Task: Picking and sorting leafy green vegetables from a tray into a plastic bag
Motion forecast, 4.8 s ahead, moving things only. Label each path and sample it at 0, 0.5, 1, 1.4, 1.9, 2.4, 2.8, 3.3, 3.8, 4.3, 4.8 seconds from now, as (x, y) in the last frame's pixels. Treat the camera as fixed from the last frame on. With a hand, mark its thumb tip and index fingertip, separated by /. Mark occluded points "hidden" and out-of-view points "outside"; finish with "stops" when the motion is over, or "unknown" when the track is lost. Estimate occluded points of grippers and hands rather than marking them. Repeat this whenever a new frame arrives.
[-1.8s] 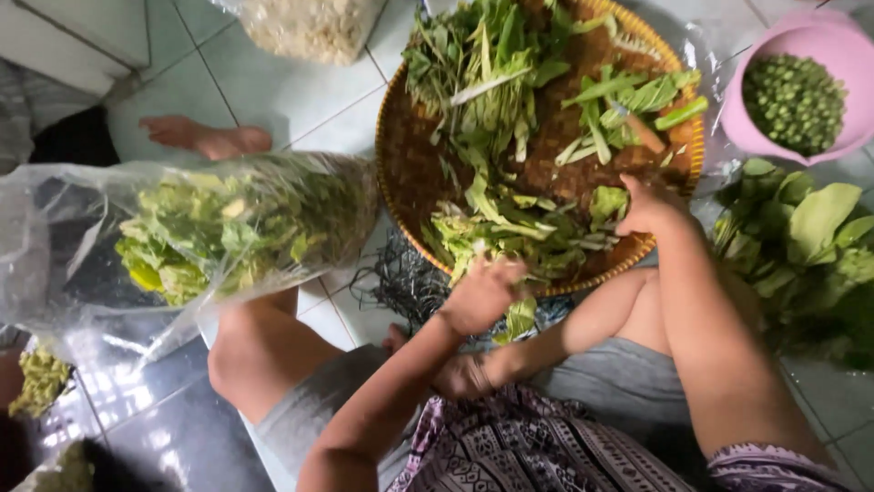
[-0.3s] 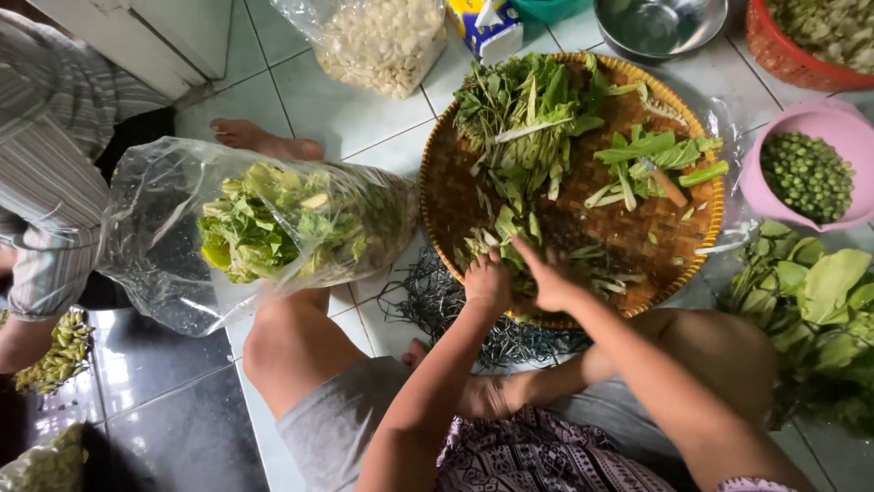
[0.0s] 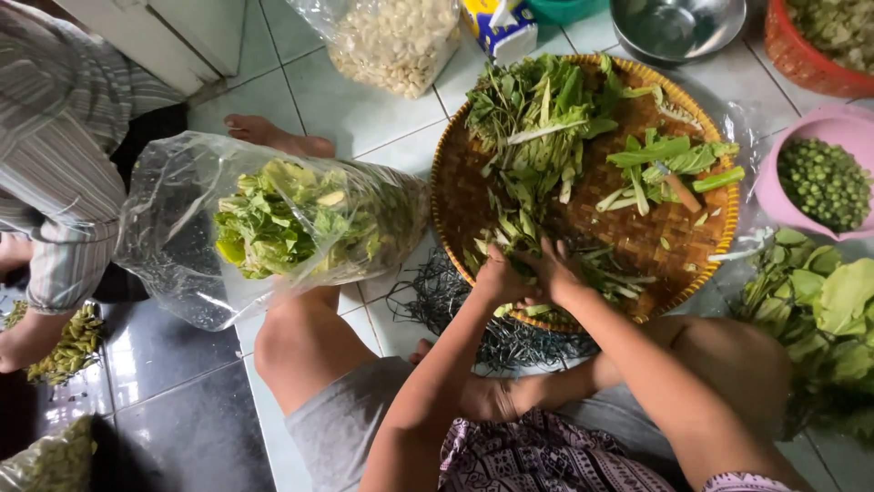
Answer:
clear plastic bag of leafy greens: (298, 223) (298, 223) (298, 223) (301, 210) (339, 216) (316, 210) (317, 196) (342, 208) (342, 215) (331, 206) (340, 213)
handful of pale leaf scraps: (526, 260) (524, 247) (581, 167) (575, 36) (255, 140) (290, 198) (304, 176) (293, 212) (313, 208) (288, 201) (261, 235)
left hand: (544, 294)/(501, 259) (473, 316)/(424, 240) (222, 315)/(198, 286) (243, 281)/(260, 277) (255, 246)/(280, 249) (267, 262)/(286, 259) (293, 278)/(307, 278) (265, 298)/(258, 278) (234, 266)/(222, 248) (184, 240)/(193, 245) (254, 241)/(244, 202)
right hand: (519, 252)/(544, 230) (546, 263)/(552, 245) (552, 216)/(553, 168) (541, 133)/(535, 66) (303, 200)/(267, 130) (341, 222)/(323, 217) (313, 213)/(322, 219) (319, 256)/(329, 256) (348, 260)/(342, 270) (323, 253)/(323, 246) (282, 328)/(317, 304)

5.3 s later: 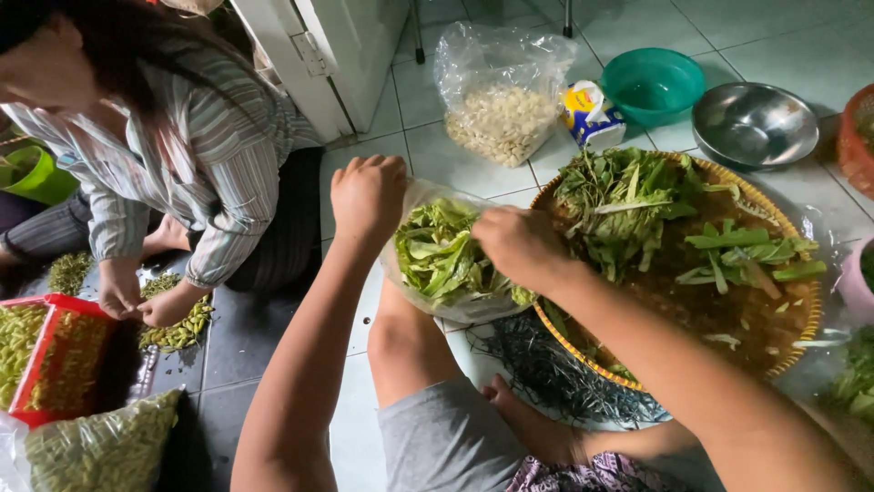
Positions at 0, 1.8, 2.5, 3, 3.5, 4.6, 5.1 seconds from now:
clear plastic bag of leafy greens: (451, 257) (456, 227) (433, 212) (433, 239) (430, 250) (425, 256) (423, 212)
bunch of long-stemmed green leaves: (621, 235) (631, 231) (612, 264) (605, 312) (605, 305) (645, 289) (645, 289)
left hand: (403, 183)/(400, 186) (459, 272)/(427, 272) (421, 254)/(391, 262) (429, 277)/(398, 289) (544, 350)/(514, 336) (399, 307)/(401, 310) (377, 251)/(381, 248)
right hand: (487, 236)/(483, 242) (635, 222)/(668, 214) (646, 320)/(645, 281) (668, 339)/(664, 335) (652, 324)/(651, 319) (724, 289)/(738, 284) (546, 272)/(554, 226)

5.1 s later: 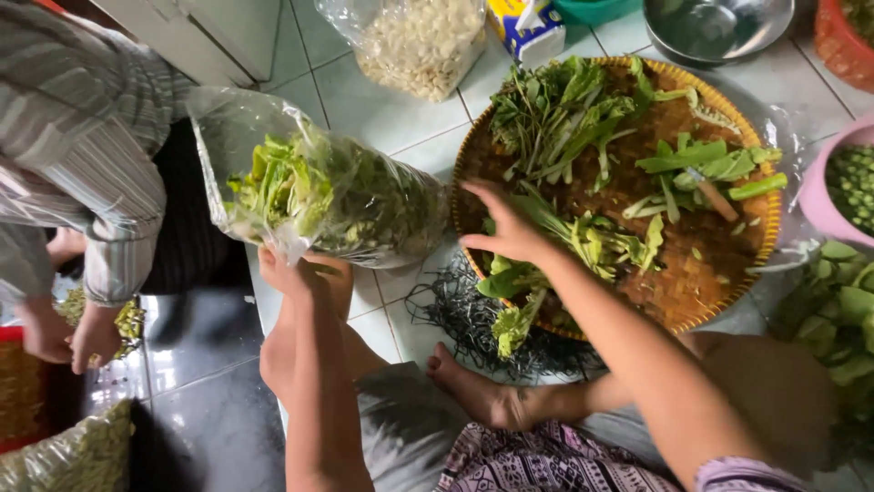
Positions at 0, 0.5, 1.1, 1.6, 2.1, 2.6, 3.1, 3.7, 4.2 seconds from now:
clear plastic bag of leafy greens: (317, 189) (321, 198) (318, 226) stops
bunch of long-stemmed green leaves: (553, 243) (553, 243) (553, 243) (560, 265) (560, 264) (572, 272) (578, 264) (571, 262) (588, 266)
single broad green leaf: hidden hidden (370, 346) (465, 308) (461, 314) (488, 310) (485, 305) (487, 294) (528, 287)
left hand: (275, 245)/(281, 238) (256, 222)/(262, 222) (383, 361)/(381, 341) (500, 317)/(488, 308) (491, 325)/(486, 318) (517, 332)/(512, 319) (518, 328)/(509, 313) (516, 316)/(515, 301) (555, 287)/(558, 294)
right hand: (460, 238)/(462, 183) (415, 276)/(417, 222) (608, 259)/(621, 254) (603, 294)/(607, 266) (579, 275)/(579, 265) (600, 257)/(599, 254) (655, 281)/(650, 262) (586, 275)/(582, 272) (587, 287)/(586, 285)

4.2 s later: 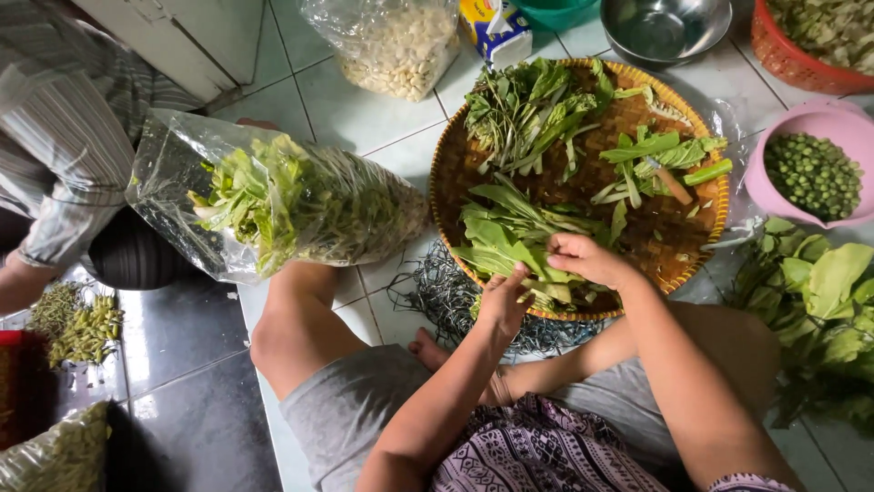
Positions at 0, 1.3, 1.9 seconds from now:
single broad green leaf: (494, 264) (461, 242) (478, 251)
small wooden-handled knife: (669, 182) (616, 211) (539, 252)
left hand: (519, 262)/(523, 269) (493, 238)/(495, 256) (491, 241)/(495, 244)
right hand: (548, 259)/(548, 258) (594, 220)/(595, 219) (543, 255)/(529, 236)

